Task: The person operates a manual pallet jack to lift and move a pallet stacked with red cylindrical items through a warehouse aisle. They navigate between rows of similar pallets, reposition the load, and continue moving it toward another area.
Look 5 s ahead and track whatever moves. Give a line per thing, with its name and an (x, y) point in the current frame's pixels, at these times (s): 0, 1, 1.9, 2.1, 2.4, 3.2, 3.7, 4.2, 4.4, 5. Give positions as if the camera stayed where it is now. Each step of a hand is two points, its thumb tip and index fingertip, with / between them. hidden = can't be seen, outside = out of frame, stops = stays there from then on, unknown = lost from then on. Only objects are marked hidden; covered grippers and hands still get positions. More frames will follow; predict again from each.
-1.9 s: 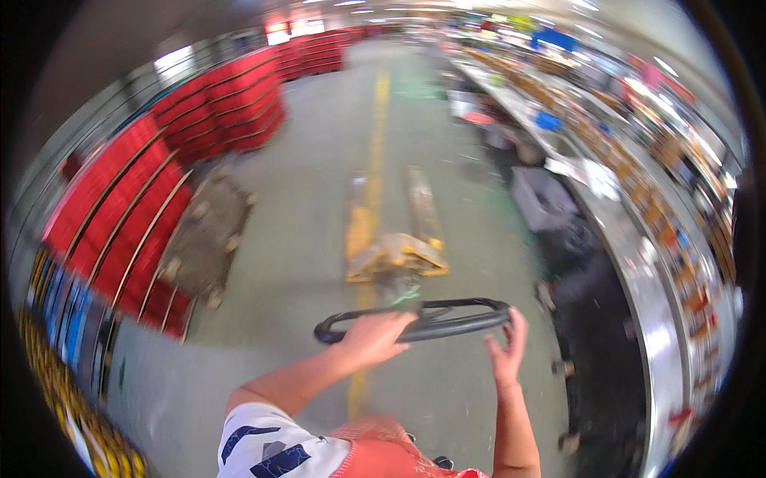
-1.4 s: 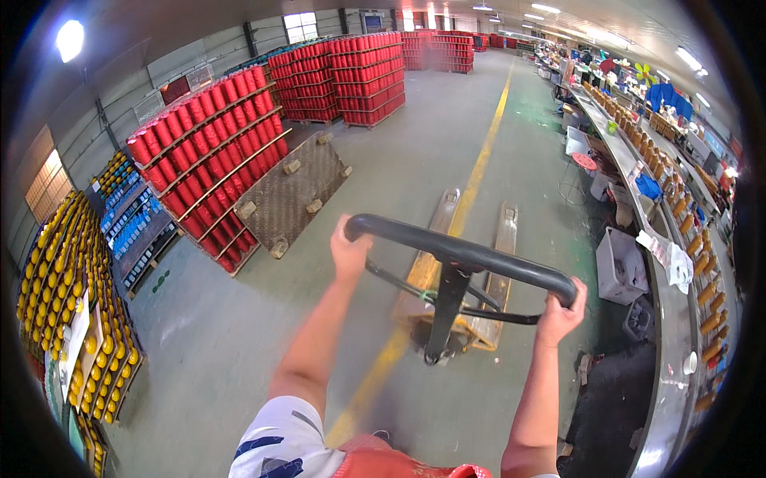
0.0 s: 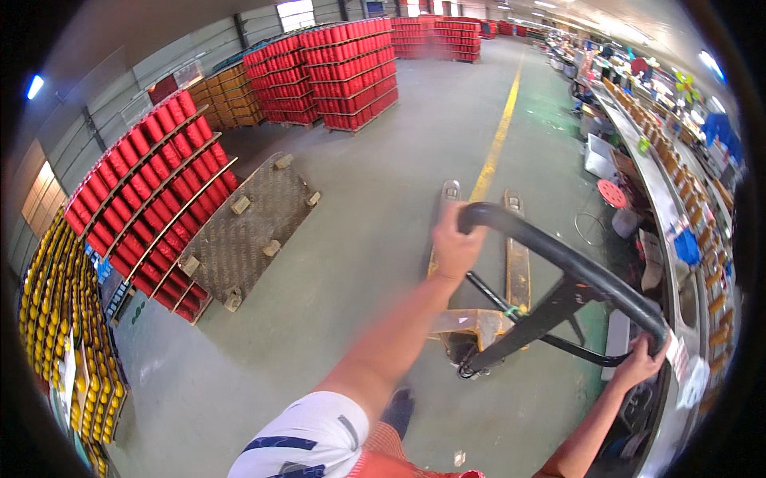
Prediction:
yellow pallet jack with black handle: (474, 325) (540, 155) (530, 88) (525, 81) (509, 74) (478, 56) (468, 50) (463, 49) (456, 49) (450, 52)
left hand: (478, 222)/(470, 208) (569, 109)/(563, 103) (519, 68)/(517, 67) (515, 63)/(513, 62) (504, 58)/(502, 56) (480, 54)/(477, 55) (479, 57)/(479, 57) (464, 53)/(460, 54) (445, 46)/(445, 46) (433, 44)/(433, 45)
right hand: (645, 338)/(661, 325) (636, 141)/(635, 143) (562, 77)/(563, 76) (553, 70)/(553, 69) (533, 58)/(533, 59) (478, 47)/(479, 46) (471, 48)/(472, 47) (461, 45)/(461, 43) (446, 42)/(445, 41) (436, 41)/(436, 41)

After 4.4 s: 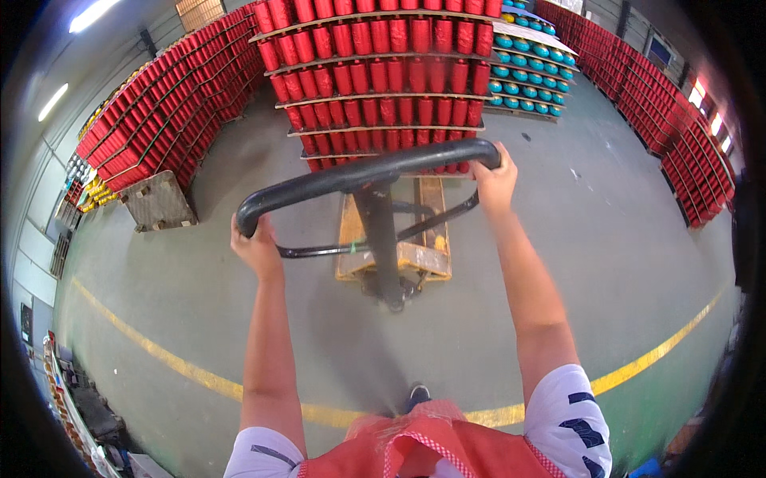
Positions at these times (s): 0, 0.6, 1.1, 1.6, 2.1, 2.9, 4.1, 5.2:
yellow pallet jack with black handle: (395, 258) (400, 236) (400, 295) (396, 272) (383, 333) (408, 276) (397, 267) (444, 294)
pallet stacked with red cylinders: (383, 90) (383, 90) (397, 125) (391, 113) (369, 141) (414, 105) (396, 111) (467, 105)
left hand: (263, 218)/(259, 219) (261, 168)/(262, 174) (312, 447)/(306, 443) outside/(358, 471) (339, 451)/(334, 435) (359, 470)/(357, 461) (368, 472)/(367, 465) (361, 475)/(357, 465)
right hand: (477, 165)/(480, 155) (446, 128)/(453, 125) (460, 460)/(460, 446) outside/(421, 473) (436, 444)/(437, 428) (414, 476)/(412, 467) (419, 477)/(417, 470) outside/(434, 474)

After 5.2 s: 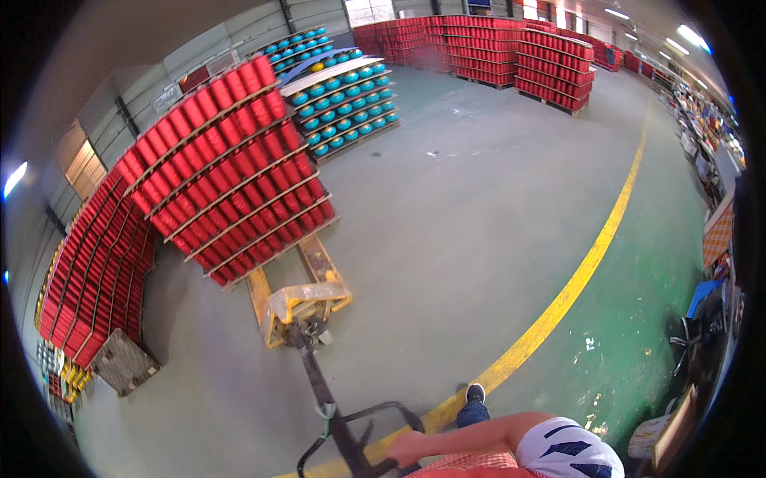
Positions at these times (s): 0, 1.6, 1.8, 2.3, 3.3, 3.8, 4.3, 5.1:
yellow pallet jack with black handle: (302, 305) (361, 195) (369, 183) (406, 155) (432, 115) (452, 107) (465, 100) (490, 92)
pallet stacked with red cylinders: (233, 173) (290, 110) (293, 103) (323, 85) (363, 61) (389, 56) (409, 51) (445, 44)
left hand: outside (461, 263)/(457, 270) (467, 239)/(465, 246) (495, 184)/(495, 195) (510, 136)/(512, 142) (523, 129)/(525, 135) (531, 122)/(534, 125) (549, 116)/(552, 120)
right hand: (404, 462)/(399, 458) (443, 203)/(438, 206) (446, 190)/(439, 194) (467, 159)/(462, 163) (482, 123)/(479, 126) (497, 117)/(494, 119) (506, 110)/(504, 112) (527, 104)/(525, 105)

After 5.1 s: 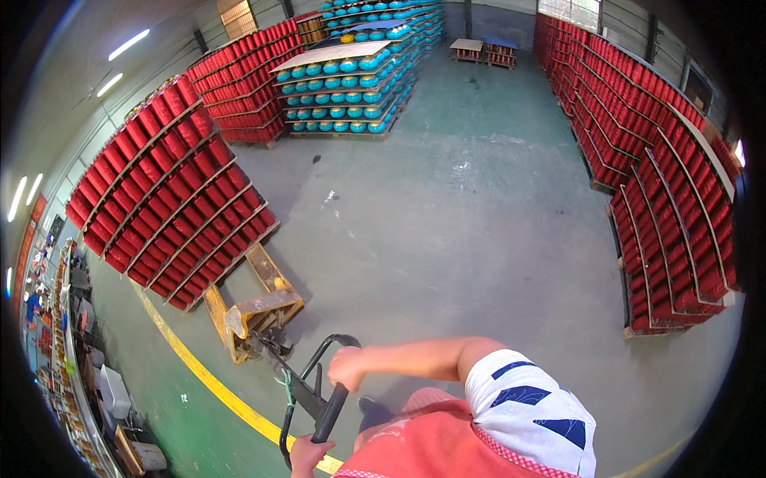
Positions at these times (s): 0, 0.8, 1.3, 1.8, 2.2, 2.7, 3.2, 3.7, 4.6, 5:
yellow pallet jack with black handle: (261, 314) (241, 364) (277, 411) (352, 430) (264, 432) (316, 391) (353, 361) (307, 398) outside (199, 424)
pallet stacked with red cylinders: (174, 197) (143, 262) (142, 307) (192, 304) (117, 306) (163, 259) (183, 237) (162, 272) (155, 404) (137, 288)
left hand: (333, 444)/(321, 449) (362, 466)/(350, 463) outside unknown
right hand: (358, 388)/(349, 384) (390, 414)/(385, 409) (326, 411)/(314, 395) (238, 375)/(236, 362) (311, 353)/(321, 345) (297, 307)/(303, 289) (257, 293)/(259, 272) (191, 329)/(191, 311) (154, 320)/(147, 319) (130, 355)/(127, 351)

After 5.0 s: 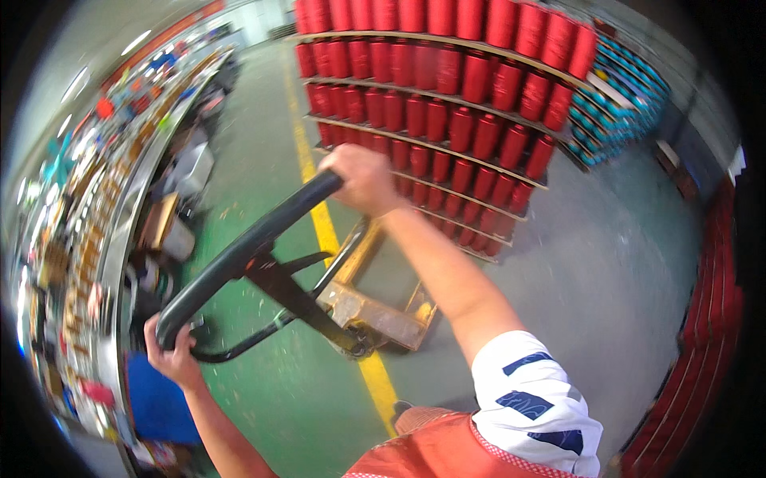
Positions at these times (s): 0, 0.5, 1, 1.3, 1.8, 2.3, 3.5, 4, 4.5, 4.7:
yellow pallet jack with black handle: (371, 317) (306, 250) (267, 187) (263, 145) (247, 119) (265, 114) (321, 124) (297, 107) (325, 122) (340, 130)
pallet stacked with red cylinders: (433, 119) (395, 88) (348, 60) (333, 52) (294, 46) (304, 42) (374, 45) (336, 49) (380, 47) (403, 48)
left hand: (184, 323)/(163, 313) (161, 226)/(152, 220) (182, 152)/(178, 149) (198, 126)/(197, 123) (250, 90)/(250, 86) (272, 87)/(273, 82) (292, 88)/(297, 84) (298, 85)/(300, 81) (294, 92)/(303, 90) (293, 92)/(302, 91)
right hand: (321, 177)/(328, 169) (268, 136)/(275, 127) (269, 114)/(271, 99) (269, 107)/(269, 92) (270, 107)/(277, 94) (289, 95)/(302, 106) (289, 123)/(306, 139) (296, 132)/(300, 134) (303, 149)/(308, 153) (308, 170)/(311, 177)

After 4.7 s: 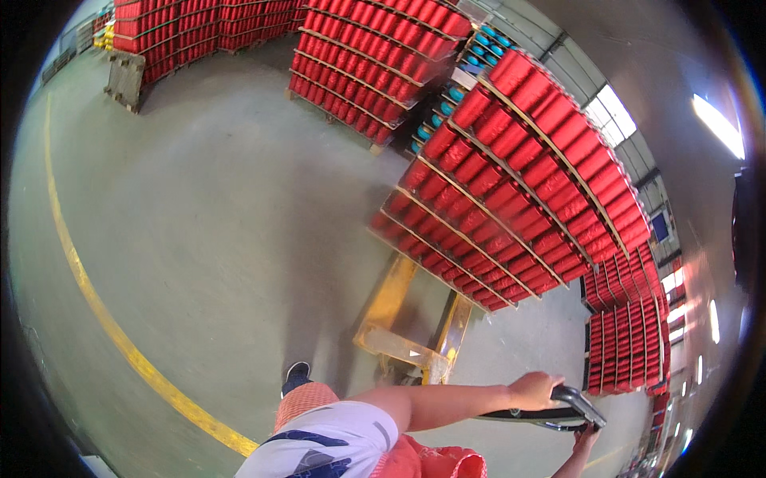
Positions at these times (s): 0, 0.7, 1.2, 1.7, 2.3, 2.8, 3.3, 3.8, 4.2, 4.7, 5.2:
yellow pallet jack with black handle: (407, 350) (440, 361) (454, 374) (469, 388) (473, 391) (470, 385) (474, 381) (474, 381) (451, 371) (432, 359) (442, 359)
pallet stacked with red cylinders: (509, 185) (530, 218) (541, 238) (555, 263) (559, 274) (553, 264) (558, 262) (557, 259) (545, 237) (526, 209) (538, 212)
left hand: (562, 410)/(561, 394) (558, 409)/(561, 395) (551, 414)/(552, 403) (548, 408)/(549, 397) (544, 404)/(543, 393) (546, 398)/(545, 389) (543, 403)/(545, 394) (548, 403)/(549, 393) (550, 402)/(552, 391) (549, 399)/(549, 390) (529, 412)/(531, 397)
right hand: (599, 427)/(598, 428) (592, 434)/(592, 432) (589, 436)/(590, 434) (588, 427)/(587, 425) (584, 424)/(583, 424) (583, 423)/(582, 424) (581, 427)/(579, 427) (583, 428)/(581, 429) (587, 433)/(583, 435) (587, 440)/(581, 442) (563, 466)/(561, 466)

